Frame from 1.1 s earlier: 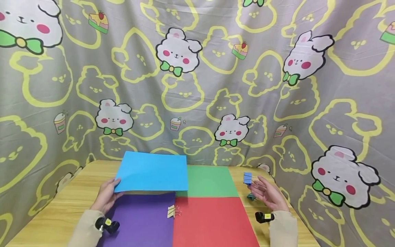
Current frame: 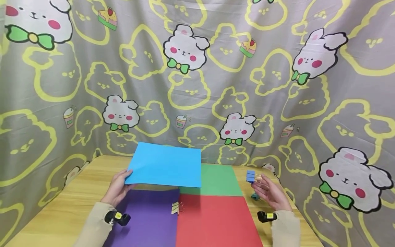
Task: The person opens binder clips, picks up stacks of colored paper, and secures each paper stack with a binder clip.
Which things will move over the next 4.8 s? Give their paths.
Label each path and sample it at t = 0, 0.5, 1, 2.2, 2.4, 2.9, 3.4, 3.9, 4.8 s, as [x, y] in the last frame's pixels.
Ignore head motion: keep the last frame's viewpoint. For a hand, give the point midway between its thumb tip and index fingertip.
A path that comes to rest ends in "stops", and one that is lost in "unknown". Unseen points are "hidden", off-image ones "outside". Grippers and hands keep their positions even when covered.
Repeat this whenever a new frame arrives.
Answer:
blue paper stack: [165, 166] [168, 166] [170, 165] [174, 167] [176, 168] [177, 168] [178, 168] [180, 170] [183, 171]
blue binder clip: [251, 176] [250, 175] [247, 175] [240, 172] [239, 172] [237, 172] [235, 172] [231, 173] [223, 173]
left hand: [129, 170] [131, 169] [132, 169] [137, 169] [138, 170] [140, 169] [141, 170] [143, 170] [146, 171]
right hand: [262, 179] [262, 177] [258, 175] [251, 173] [250, 173] [248, 173] [245, 173] [240, 174] [231, 174]

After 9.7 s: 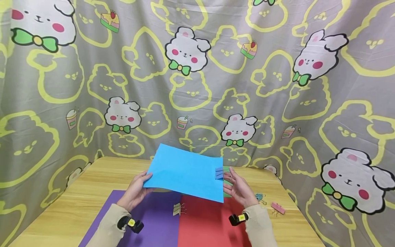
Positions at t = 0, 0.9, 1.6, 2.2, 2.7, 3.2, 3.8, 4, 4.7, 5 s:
blue paper stack: [186, 173] [188, 173] [186, 177] [184, 176] [178, 170] [164, 167] [153, 174] [151, 176] [146, 175] [145, 173]
blue binder clip: [219, 173] [221, 169] [221, 170] [219, 171] [211, 164] [196, 161] [183, 165] [181, 168] [175, 171] [173, 169]
left hand: [150, 172] [151, 172] [152, 174] [150, 172] [145, 168] [133, 165] [122, 170] [121, 173] [116, 176] [115, 174]
right hand: [228, 172] [224, 171] [227, 172] [224, 173] [216, 165] [201, 161] [187, 166] [185, 169] [183, 170] [181, 170]

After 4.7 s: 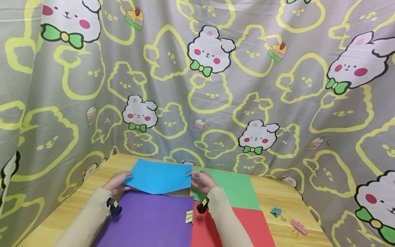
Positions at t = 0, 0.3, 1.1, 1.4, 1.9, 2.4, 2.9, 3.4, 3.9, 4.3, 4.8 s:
teal binder clip: [276, 212] [276, 212] [276, 212] [276, 212] [276, 212] [276, 212] [276, 212] [276, 211] [277, 208] [277, 205] [279, 200]
left hand: [131, 175] [130, 173] [125, 167] [129, 167] [146, 169] [179, 170] [202, 190] [201, 190] [205, 195] [203, 192] unknown
right hand: [197, 175] [195, 174] [197, 172] [202, 172] [241, 175] unknown

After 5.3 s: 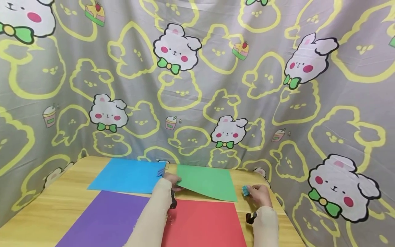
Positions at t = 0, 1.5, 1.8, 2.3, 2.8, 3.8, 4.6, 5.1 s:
green paper stack: [204, 182] [206, 173] [205, 171] [204, 169] [202, 168] [200, 169] [197, 170] [196, 170]
teal binder clip: [246, 191] [252, 180] [252, 180] [252, 179] [250, 178] [248, 177] [245, 176] [243, 174]
left hand: [177, 181] [180, 173] [177, 173] [174, 172] [170, 173] [166, 175] [163, 177] [161, 176]
right hand: [252, 188] [258, 181] [259, 181] [259, 181] [258, 179] [255, 178] [252, 177] [250, 176]

